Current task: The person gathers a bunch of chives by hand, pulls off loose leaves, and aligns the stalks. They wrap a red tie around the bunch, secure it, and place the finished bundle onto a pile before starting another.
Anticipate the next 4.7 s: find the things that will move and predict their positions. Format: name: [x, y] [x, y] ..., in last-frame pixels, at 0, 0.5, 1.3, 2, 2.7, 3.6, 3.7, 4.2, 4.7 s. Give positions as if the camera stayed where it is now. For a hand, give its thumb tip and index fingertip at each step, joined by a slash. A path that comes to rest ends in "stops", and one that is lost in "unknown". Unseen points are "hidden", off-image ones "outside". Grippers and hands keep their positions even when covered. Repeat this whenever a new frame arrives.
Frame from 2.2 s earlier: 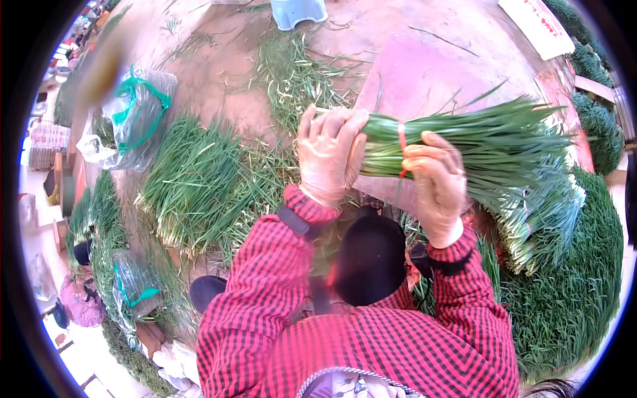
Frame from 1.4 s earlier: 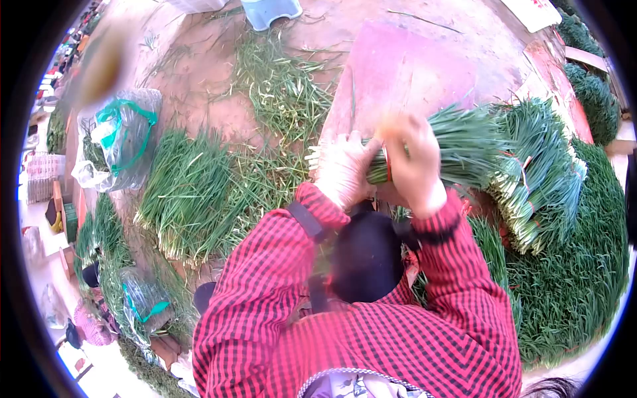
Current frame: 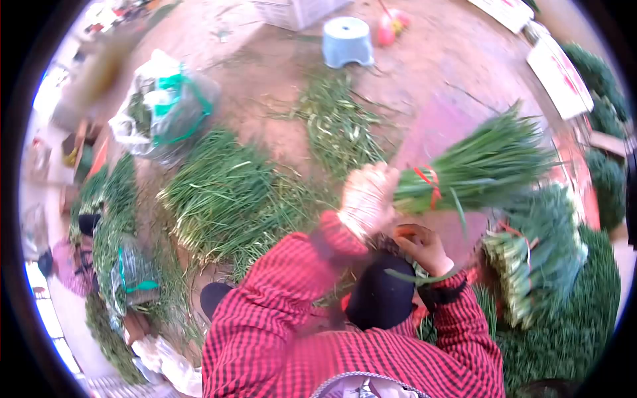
bunch of chives with red tie: [458, 177] [453, 190] [400, 157] [127, 297] [97, 339] [417, 149] [347, 189] [155, 296] [182, 326]
left hand: [403, 210]/[398, 177] [399, 225]/[397, 167] [394, 190]/[399, 188] [127, 307]/[132, 288] [146, 375]/[140, 345] [196, 196]/[220, 178] [233, 240]/[253, 219] [150, 308]/[161, 286] [152, 342]/[157, 321]
right hand: [400, 239]/[401, 227] [428, 208]/[421, 206] [436, 178]/[426, 162] [266, 348]/[252, 321] [99, 358]/[76, 315] [480, 132]/[461, 108] [427, 160]/[390, 136] [285, 307]/[278, 255] [193, 287]/[187, 263]

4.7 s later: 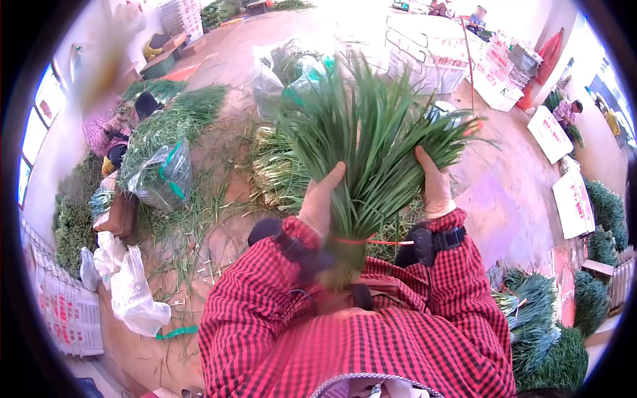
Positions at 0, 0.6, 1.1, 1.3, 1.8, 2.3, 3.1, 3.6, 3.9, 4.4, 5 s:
bunch of chives with red tie: [363, 179] [377, 195] [358, 183] [372, 174] [377, 172] [364, 175] [322, 168] [334, 171] [315, 186] [323, 183] [327, 191]
left hand: [342, 164]/[349, 160] [366, 176]/[370, 172] [342, 161]/[345, 161] [370, 156]/[368, 160] [362, 169]/[370, 173] [348, 173]/[359, 176] [304, 171]/[322, 170] [320, 182]/[329, 178] [310, 186]/[324, 183] [314, 191]/[327, 189] [315, 191]/[328, 191]
right hand: [421, 152]/[420, 142] [384, 186]/[380, 168] [442, 180]/[454, 160] [366, 222]/[379, 194] [366, 209]/[368, 190] [397, 171]/[401, 160] [441, 153]/[440, 142] [379, 180]/[376, 172] [442, 138]/[440, 133] [356, 191]/[355, 179] [398, 201]/[396, 195]

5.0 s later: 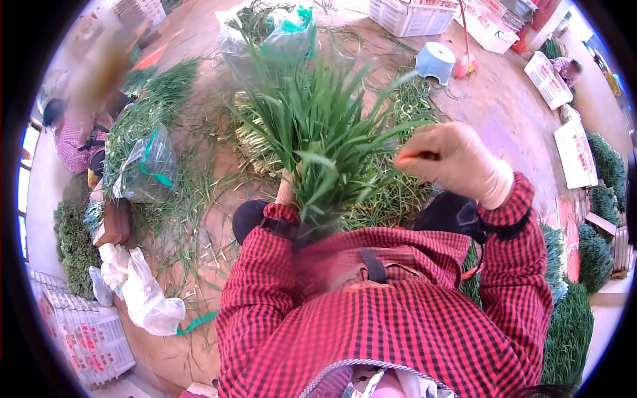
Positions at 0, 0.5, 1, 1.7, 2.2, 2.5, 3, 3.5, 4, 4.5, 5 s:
bunch of chives with red tie: [318, 154] [317, 153] [317, 149] [318, 143] [301, 153] [304, 150] [291, 147] [295, 150] stops
left hand: [305, 157]/[320, 155] [304, 159]/[316, 157] [304, 160]/[316, 157] [309, 157]/[318, 154] [287, 168]/[299, 163] [279, 153]/[308, 146] [282, 153]/[310, 145] [276, 158]/[300, 149] [278, 166]/[294, 155] [278, 160]/[298, 155] [272, 153]/[299, 146]
right hand: [409, 170]/[405, 161] [403, 117]/[402, 114] [368, 157]/[368, 153] [361, 156]/[367, 148] [477, 58]/[466, 55] [377, 153]/[370, 143] [307, 153]/[306, 148] [353, 140]/[350, 139] [353, 175]/[354, 174] [336, 186]/[334, 176] [326, 188]/[333, 183]

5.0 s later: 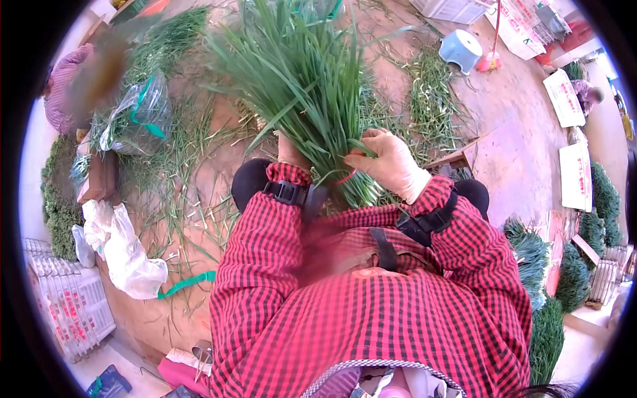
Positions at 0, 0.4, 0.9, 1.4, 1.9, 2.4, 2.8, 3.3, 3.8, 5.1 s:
bunch of chives with red tie: [317, 114] [301, 119] [302, 114] [296, 111] [303, 115] [299, 118] [340, 121] [352, 132] [339, 124] [347, 110]
left hand: [289, 109]/[321, 106] [277, 119]/[307, 106] [284, 125]/[309, 116] [283, 117]/[311, 108] [277, 120]/[303, 107] [292, 124]/[312, 112] [293, 104]/[324, 93] [341, 119]/[343, 114] [341, 117]/[339, 110] [339, 120]/[333, 112]
right hand: [350, 159]/[357, 154] [391, 134]/[389, 132] [366, 145]/[356, 133] [331, 131]/[330, 119] [387, 135]/[379, 131] [436, 120]/[434, 107] [365, 122]/[364, 110] [390, 125]/[387, 124] [359, 148]/[366, 142] [457, 65]/[459, 55]

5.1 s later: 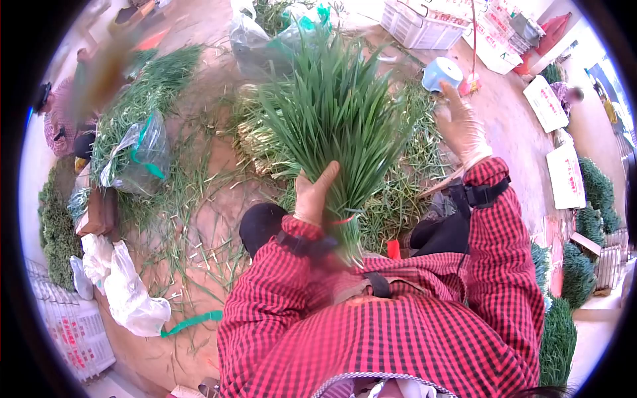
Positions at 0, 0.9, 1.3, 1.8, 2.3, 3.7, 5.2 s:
bunch of chives with red tie: [340, 154] [346, 145] [349, 151] [343, 152] [348, 152] [323, 148] [310, 142]
left hand: [334, 165]/[328, 156] [339, 167]/[335, 157] [347, 168]/[341, 156] [326, 160]/[329, 155] [336, 160]/[336, 150] [299, 150]/[304, 149] [292, 149]/[304, 145]
right hand: [437, 101]/[438, 91] [411, 96]/[408, 70] [349, 118]/[341, 100] [427, 81]/[423, 73] [343, 121]/[347, 117] [410, 147]/[423, 128] [397, 138]/[392, 132]

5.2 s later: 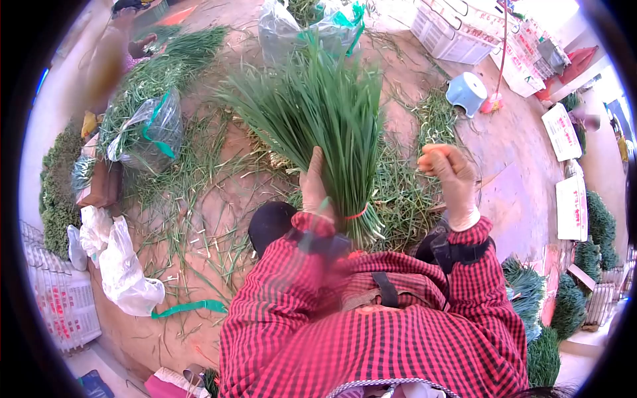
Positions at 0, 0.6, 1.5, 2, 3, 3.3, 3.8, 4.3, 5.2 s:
bunch of chives with red tie: [338, 144] [340, 144] [357, 154] [366, 143] [354, 154] [405, 160] [353, 162] [359, 151] [363, 163]
left hand: [320, 149]/[331, 146] [322, 150]/[329, 148] [329, 147]/[353, 143] [351, 159]/[348, 150] [334, 147]/[351, 145] [335, 158]/[342, 156] [334, 155]/[350, 154] [323, 150]/[331, 145] [339, 151]/[344, 149]
right hand: [431, 156]/[427, 148] [364, 162]/[365, 161] [398, 157]/[400, 144] [378, 161]/[382, 138] [358, 202]/[396, 155] [403, 169]/[401, 161] [379, 175]/[382, 162] [412, 148]/[413, 138] [428, 170]/[427, 159]

